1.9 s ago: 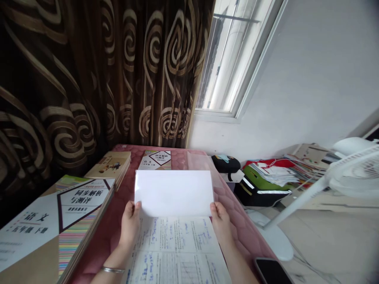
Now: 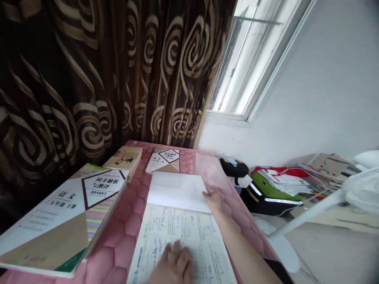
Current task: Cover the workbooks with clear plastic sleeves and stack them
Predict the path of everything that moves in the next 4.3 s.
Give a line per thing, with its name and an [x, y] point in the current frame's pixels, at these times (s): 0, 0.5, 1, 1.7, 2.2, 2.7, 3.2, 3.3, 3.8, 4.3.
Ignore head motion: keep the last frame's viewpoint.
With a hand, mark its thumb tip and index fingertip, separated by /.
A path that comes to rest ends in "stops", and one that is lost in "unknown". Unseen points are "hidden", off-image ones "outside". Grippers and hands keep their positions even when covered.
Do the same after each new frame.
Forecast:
blue and white math workbook in a clear plastic sleeve: [178, 216] [179, 218] [175, 226] [177, 225] [176, 223] stops
right hand: [204, 192]/[204, 191] [204, 194]/[202, 189] [206, 205]/[202, 202] [179, 202]/[180, 193] [189, 200]/[192, 191] [174, 191]/[177, 185] [193, 189]/[198, 184] [193, 189]/[198, 184] [192, 189]/[198, 184] [171, 187]/[172, 181]

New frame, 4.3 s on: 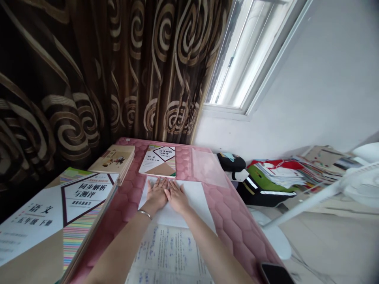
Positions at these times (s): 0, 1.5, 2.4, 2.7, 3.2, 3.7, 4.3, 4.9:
left hand: [167, 190]/[169, 180] [169, 189]/[167, 179] [154, 211]/[155, 201] stops
right hand: [166, 189]/[168, 182] [188, 189]/[193, 183] [145, 191]/[153, 189] [147, 177]/[155, 178] [142, 198]/[149, 194] [146, 178]/[154, 179] [142, 194]/[150, 193] [149, 186]/[149, 181]

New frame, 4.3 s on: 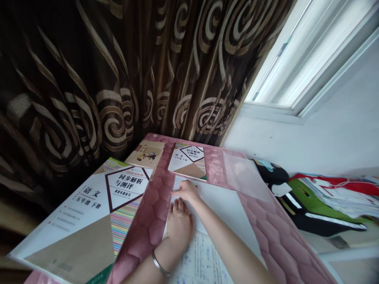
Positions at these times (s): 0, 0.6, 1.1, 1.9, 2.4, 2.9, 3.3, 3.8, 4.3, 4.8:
blue and white math workbook in a clear plastic sleeve: [208, 236] [209, 236] [210, 237] [205, 233] [200, 232] [203, 232] [204, 233] [204, 232] [206, 233] [207, 235]
left hand: [188, 214]/[184, 202] [187, 214]/[185, 202] [187, 212]/[184, 202] [247, 230]/[242, 213] unknown
right hand: [171, 191]/[179, 192] [178, 184]/[178, 180] [228, 210]/[222, 206] [240, 210]/[244, 207] [235, 188]/[245, 196] [237, 209]/[244, 207] [233, 189]/[241, 195] [235, 206]/[242, 206] [235, 192]/[233, 191] [225, 201]/[223, 191]

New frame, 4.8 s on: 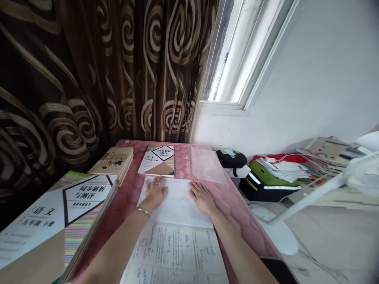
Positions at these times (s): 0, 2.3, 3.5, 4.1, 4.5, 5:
blue and white math workbook in a clear plastic sleeve: [175, 226] [180, 235] [179, 234] [151, 234] stops
left hand: [164, 186]/[163, 177] [116, 226]/[131, 218] [179, 224]/[175, 214] [116, 234]/[120, 230] [112, 249]/[115, 241] [108, 258]/[116, 245]
right hand: [189, 191]/[188, 183] [230, 222]/[225, 217] unknown

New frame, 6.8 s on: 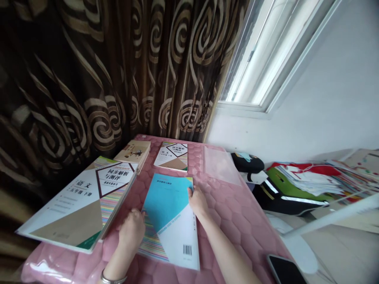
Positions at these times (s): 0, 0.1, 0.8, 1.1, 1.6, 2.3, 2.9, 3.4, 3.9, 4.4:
blue and white math workbook in a clear plastic sleeve: [169, 215] [173, 215] [186, 213] [184, 211] [187, 214] [186, 215] [186, 213] [167, 199] [173, 212] [184, 213]
left hand: [141, 212]/[137, 218] [144, 210]/[140, 215] [160, 213]/[161, 206] [221, 264]/[223, 245] [178, 253]/[182, 226] [173, 243]/[179, 226] [163, 227]/[158, 218] [166, 196]/[160, 201] [201, 233]/[202, 224] [173, 209]/[172, 195]
right hand: [190, 187]/[192, 187] [194, 187]/[196, 186] [204, 190]/[204, 185] [204, 192]/[204, 186] [194, 194]/[194, 187] [164, 185]/[165, 176] [193, 195]/[196, 187] [174, 186]/[173, 177] [197, 186]/[191, 189] [200, 188]/[201, 184]

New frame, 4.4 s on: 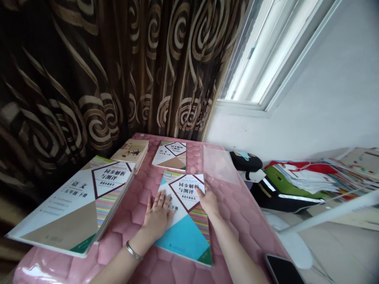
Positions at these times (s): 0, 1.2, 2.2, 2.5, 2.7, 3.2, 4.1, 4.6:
blue and white math workbook in a clear plastic sleeve: [182, 213] [181, 209] [180, 207] [180, 207] [180, 206] [182, 205] [183, 190] [183, 187]
left hand: [171, 210]/[170, 195] [172, 180]/[170, 171] [166, 223]/[165, 204] [166, 222]/[165, 204] [165, 222]/[166, 204] [165, 221]/[165, 204] [167, 202]/[168, 190] [167, 198]/[168, 186]
right hand: [198, 188]/[200, 183] [172, 187]/[174, 178] [184, 191]/[189, 182] [178, 227]/[181, 209] [200, 217]/[201, 207] unknown

